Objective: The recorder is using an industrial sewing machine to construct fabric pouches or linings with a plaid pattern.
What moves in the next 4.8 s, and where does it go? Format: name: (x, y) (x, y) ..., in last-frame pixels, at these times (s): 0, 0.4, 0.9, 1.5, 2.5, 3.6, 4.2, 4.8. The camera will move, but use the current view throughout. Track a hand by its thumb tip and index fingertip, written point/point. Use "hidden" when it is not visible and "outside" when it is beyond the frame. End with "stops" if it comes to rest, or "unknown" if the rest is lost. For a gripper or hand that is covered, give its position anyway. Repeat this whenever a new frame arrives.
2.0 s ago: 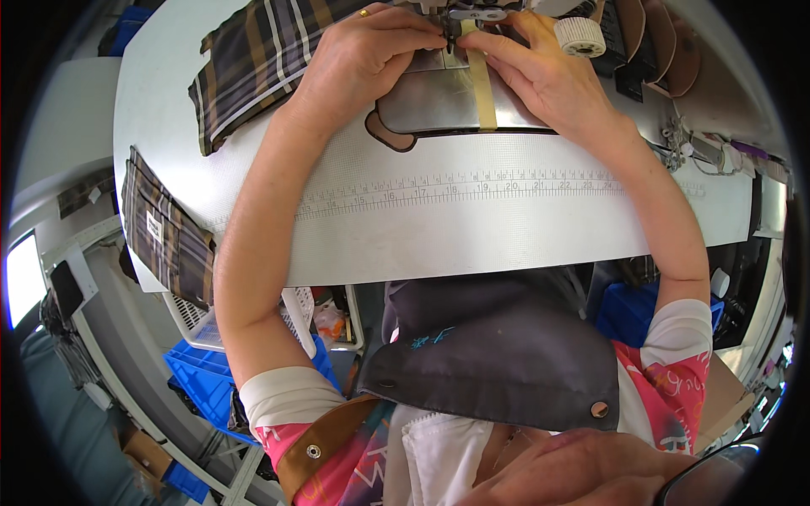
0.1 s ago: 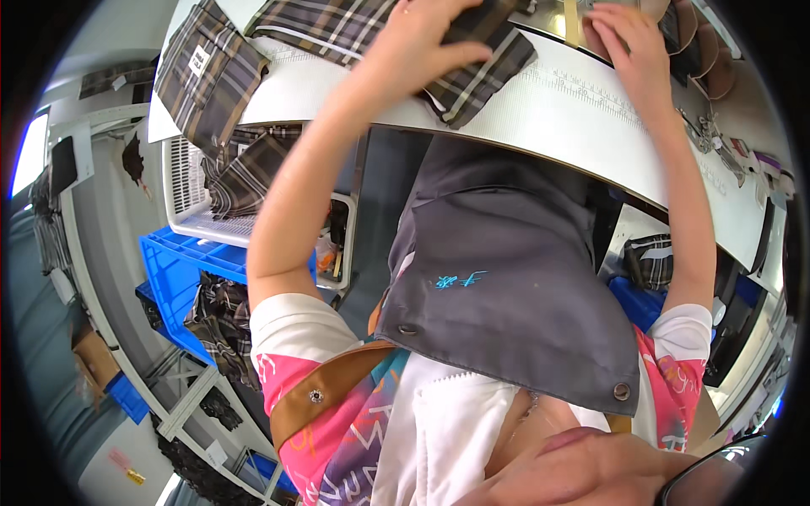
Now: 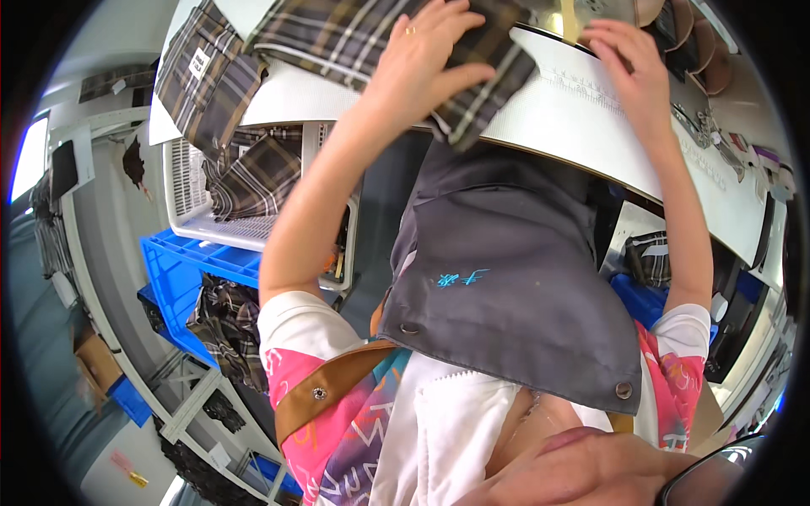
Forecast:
plaid fabric pouch with white tag: (373, 48) (412, 58) (437, 52) (430, 39) (420, 36) (519, 60) (530, 98) (528, 99)
left hand: (487, 75)/(480, 16) (507, 113)/(497, 64) (508, 106)/(501, 88) (506, 95)/(494, 63) (490, 89)/(476, 75) outside (514, 7)/outside (506, 11)/(504, 2)
right hand: (597, 45)/(592, 33) (545, 66)/(548, 61) (525, 44)/(542, 85) (517, 65)/(520, 73) (496, 79)/(486, 53) (587, 36)/(580, 43) (609, 63)/(603, 57) (627, 68)/(616, 48)

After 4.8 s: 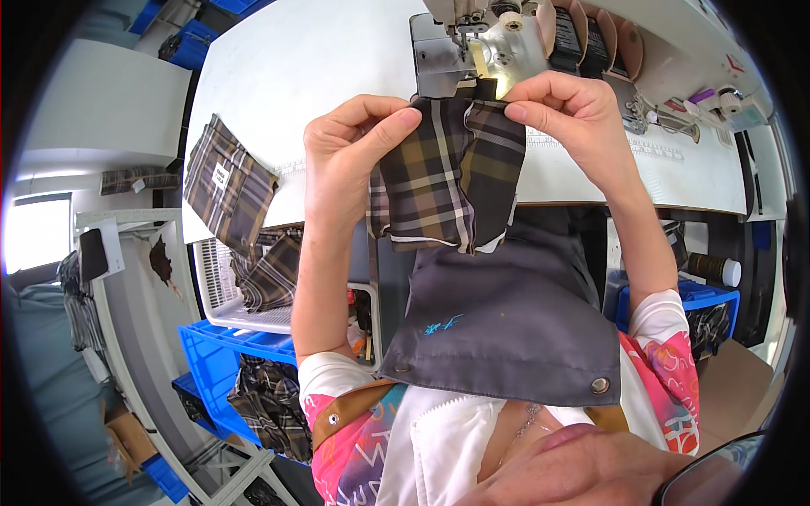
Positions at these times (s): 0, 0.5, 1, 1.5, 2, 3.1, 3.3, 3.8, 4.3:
plaid fabric pouch with white tag: (447, 171) (449, 170) (293, 170) (398, 118) (400, 105) (413, 96) (375, 76) (353, 60) (379, 57)
left hand: (411, 116)/(410, 107) (407, 114)/(409, 105) (277, 93)/(288, 96) (444, 67)/(440, 65) (456, 58)/(449, 40) (444, 67)/(443, 54) (455, 105)/(461, 92) (448, 70)/(457, 59) (390, 44)/(391, 33)
right hand: (512, 111)/(503, 99) (517, 109)/(505, 99) (389, 175)/(361, 156) (484, 130)/(469, 115) (487, 117)/(486, 112) (487, 107)/(477, 97) (499, 111)/(479, 98) (497, 78)/(477, 63) (524, 99)/(512, 83)

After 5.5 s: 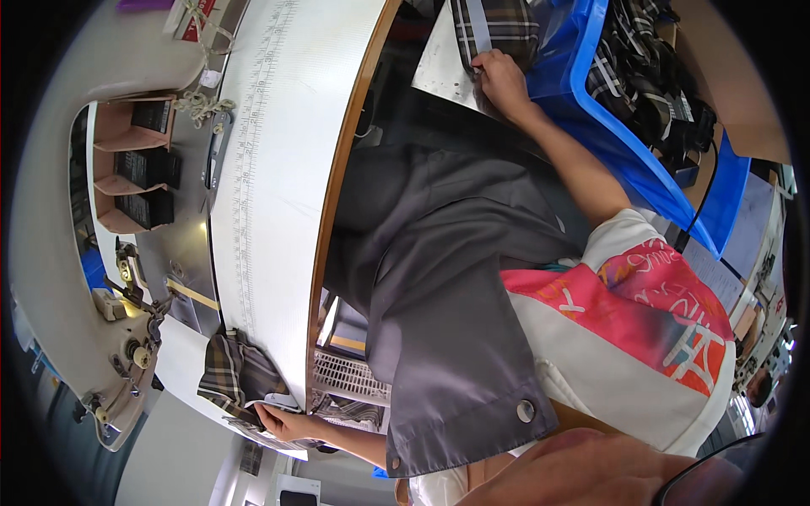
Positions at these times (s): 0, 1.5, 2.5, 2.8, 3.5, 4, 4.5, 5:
small plaid fabric piece with white trim: (496, 32) (363, 321) (367, 318) (363, 324) (379, 378) (391, 410) (380, 402) (461, 93)
left hand: (264, 411)/(255, 407) (410, 187)/(399, 172) (408, 189)/(411, 192) (437, 194)/(437, 189) (449, 195)/(446, 180) (420, 152)/(424, 145) (387, 158)/(399, 149) (403, 216)/(397, 187)
right hand: (479, 75)/(472, 58) (459, 101)/(445, 111) (457, 109)/(419, 83) (444, 115)/(402, 77) (437, 95)/(423, 86) (436, 101)/(435, 124) (447, 119)/(444, 127) outside

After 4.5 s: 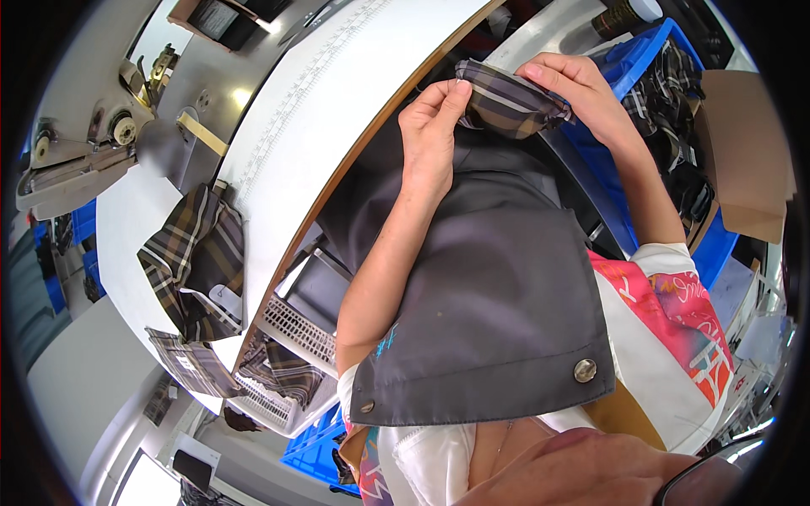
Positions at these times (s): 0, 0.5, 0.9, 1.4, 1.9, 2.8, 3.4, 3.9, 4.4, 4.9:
plaid fabric pouch with white tag: (196, 259) (196, 259) (196, 259) (181, 285) (161, 329) (201, 298) (203, 286) (205, 292) (211, 286) (211, 280)
small plaid fabric piece with white trim: (510, 101) (552, 61) (497, 90) stops
left hand: (465, 84)/(474, 86) (454, 143)/(455, 121) (319, 285)/(318, 263) (217, 318)/(199, 300) (167, 339)/(144, 307) (195, 304)/(179, 292) (179, 298)/(172, 278) (186, 293)/(186, 284) (192, 295)/(189, 286) (194, 294)/(189, 284)
right hand: (528, 69)/(517, 83) (569, 20)/(573, 16) (472, 75)/(448, 60) (187, 245)/(181, 242) (193, 239)/(172, 237) (172, 262)/(156, 262) (173, 229)/(178, 218) (185, 246)/(180, 233) (194, 227)/(199, 216) (203, 216)/(202, 207)

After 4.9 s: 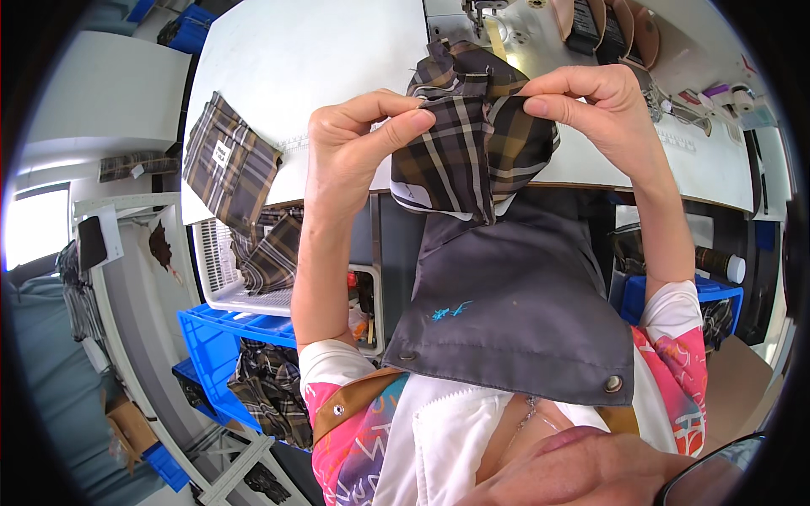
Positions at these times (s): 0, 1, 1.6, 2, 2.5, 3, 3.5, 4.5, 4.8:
plaid fabric pouch with white tag: (471, 137) (249, 136) (409, 85) (408, 74) (406, 68) (409, 66) (397, 41) (368, 24) (406, 31)
left hand: (425, 120)/(425, 109) (251, 60)/(255, 56) (463, 46)/(457, 43) (465, 35)/(459, 15) (461, 30)/(461, 13) (466, 32)/(464, 10) (466, 78)/(469, 58) (452, 37)/(466, 28) (400, 4)/outside
right hand: (529, 106)/(524, 98) (333, 149)/(306, 128) (500, 103)/(490, 90) (497, 96)/(495, 89) (495, 87)/(493, 82) (497, 87)/(495, 83) (503, 91)/(489, 79) (516, 56)/(501, 41) (526, 61)/(514, 46)

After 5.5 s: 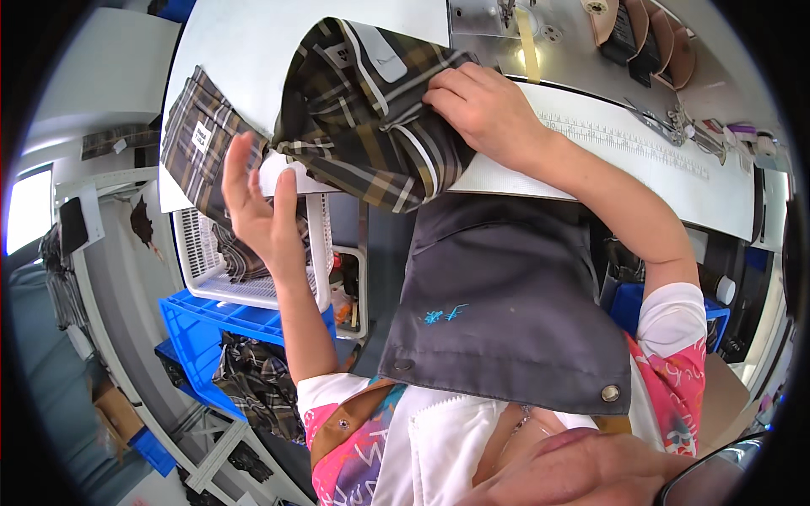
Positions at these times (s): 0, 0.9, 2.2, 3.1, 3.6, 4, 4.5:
plaid fabric pouch with white tag: (373, 114) (340, 154) (253, 381) stops
plaid panel with white brand label: (206, 142) (206, 142) (215, 143) (434, 146) (440, 137) (497, 78) (489, 107)
plaid panel with white strip: (247, 253) (247, 253) (287, 223) (242, 256) (292, 214) (375, 158) (363, 159)
left hand: (289, 172)/(242, 143) (344, 193)/(340, 166) (262, 205)/(262, 203) (188, 272)/(182, 266) unknown
right hand: (444, 107)/(435, 97) (501, 41)/(488, 30) (257, 82)/(268, 77) (522, 37)/(516, 36) (506, 46)/(498, 51) (509, 55)/(494, 59) (505, 59)/(489, 60)

